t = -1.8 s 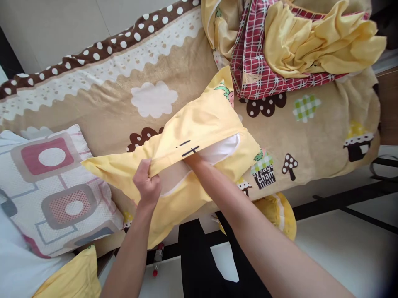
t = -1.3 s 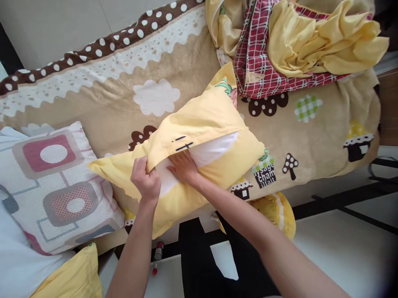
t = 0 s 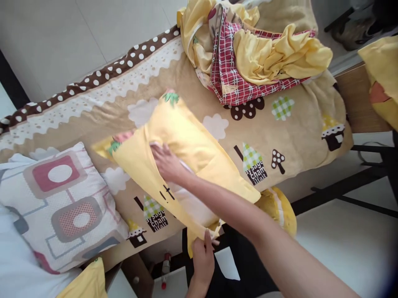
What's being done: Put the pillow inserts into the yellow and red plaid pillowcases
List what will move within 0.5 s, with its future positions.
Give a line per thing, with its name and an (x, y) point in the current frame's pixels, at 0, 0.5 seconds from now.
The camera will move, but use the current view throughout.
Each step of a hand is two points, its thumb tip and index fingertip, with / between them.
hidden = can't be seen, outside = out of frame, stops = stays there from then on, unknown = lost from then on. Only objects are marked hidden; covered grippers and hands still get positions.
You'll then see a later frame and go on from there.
white pillow insert: (188, 197) (176, 180)
left hand: (203, 230)/(213, 246) (149, 174)/(137, 167)
right hand: (153, 165)/(144, 155) (151, 177)/(145, 167)

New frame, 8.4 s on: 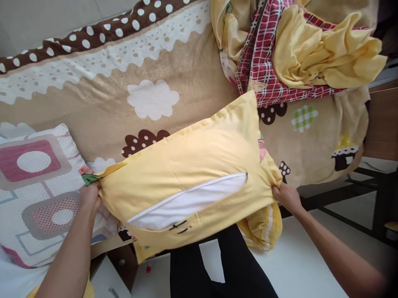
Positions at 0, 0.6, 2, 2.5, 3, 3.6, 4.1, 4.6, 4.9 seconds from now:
yellow pillowcase: (187, 178) (186, 185) (182, 203) (187, 212) (185, 185) (184, 177) (184, 174) (184, 170) (183, 174)
white pillow insert: (187, 201) (186, 203) (187, 235) (192, 236) (186, 201) (185, 190) (187, 181) (187, 181) (186, 193)
left hand: (101, 180)/(100, 177) (89, 179)/(86, 182) (93, 263)/(110, 237) (96, 265)/(109, 241) (130, 215)/(137, 200) (172, 183)/(163, 170) (175, 177)/(169, 169) (174, 175)/(166, 164) (167, 184)/(166, 174)
right hand: (276, 186)/(277, 193) (283, 194)/(281, 199) (277, 188)/(271, 158) (289, 193)/(263, 178) (237, 182)/(222, 179) (196, 176)/(194, 161) (194, 171)/(190, 161) (195, 170)/(190, 159) (199, 169)/(196, 158)

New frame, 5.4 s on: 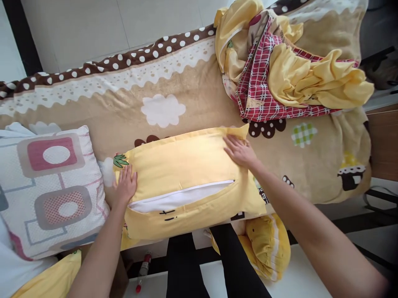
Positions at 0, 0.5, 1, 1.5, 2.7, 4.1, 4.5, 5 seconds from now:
left hand: (133, 171)/(129, 165) (155, 203)/(141, 193) (132, 197)/(118, 192) (129, 205)/(120, 194) (138, 212)/(141, 210) (235, 190)/(238, 188) (239, 189)/(239, 187) (237, 188)/(237, 190)
right hand: (225, 146)/(223, 136) (232, 186)/(234, 171) (239, 180)/(243, 169) (250, 190)/(253, 197) (246, 191)/(244, 187) (241, 191)/(241, 195) stops

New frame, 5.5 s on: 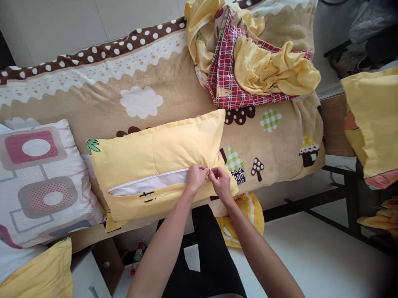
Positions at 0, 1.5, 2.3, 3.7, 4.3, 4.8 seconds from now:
left hand: (208, 169)/(210, 175) (209, 173)/(211, 178) (208, 175)/(208, 177) (185, 174)/(186, 177) (185, 176)/(186, 178) (181, 175)/(183, 178)
right hand: (209, 171)/(210, 175) (208, 165)/(214, 175) (209, 163)/(214, 176) (193, 176)/(191, 178) (193, 178)/(190, 181) (186, 180)/(185, 182)

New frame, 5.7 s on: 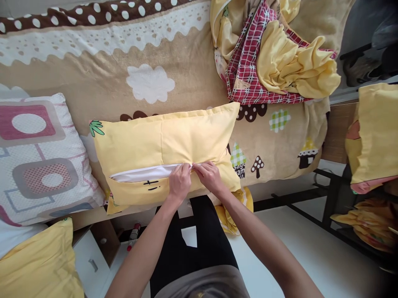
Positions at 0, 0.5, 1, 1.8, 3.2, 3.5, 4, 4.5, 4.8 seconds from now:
yellow pillowcase: (166, 157) (168, 157) (169, 156) (171, 156) (171, 156) (175, 154) (173, 155) (170, 153) (170, 153)
left hand: (190, 167)/(191, 170) (169, 173)/(171, 173) (156, 178)/(158, 179) (152, 179)/(155, 182) (109, 190)/(113, 189) (110, 186)/(113, 188) (110, 183)/(113, 186) (109, 183)/(106, 176) (135, 186)/(128, 172)
right hand: (195, 167)/(190, 167) (201, 164)/(197, 169) (170, 180)/(168, 177) (162, 176)/(156, 173) (136, 192)/(135, 187) (123, 190)/(123, 191) (118, 191)/(120, 194) (133, 185)/(128, 182) (176, 167)/(172, 155)

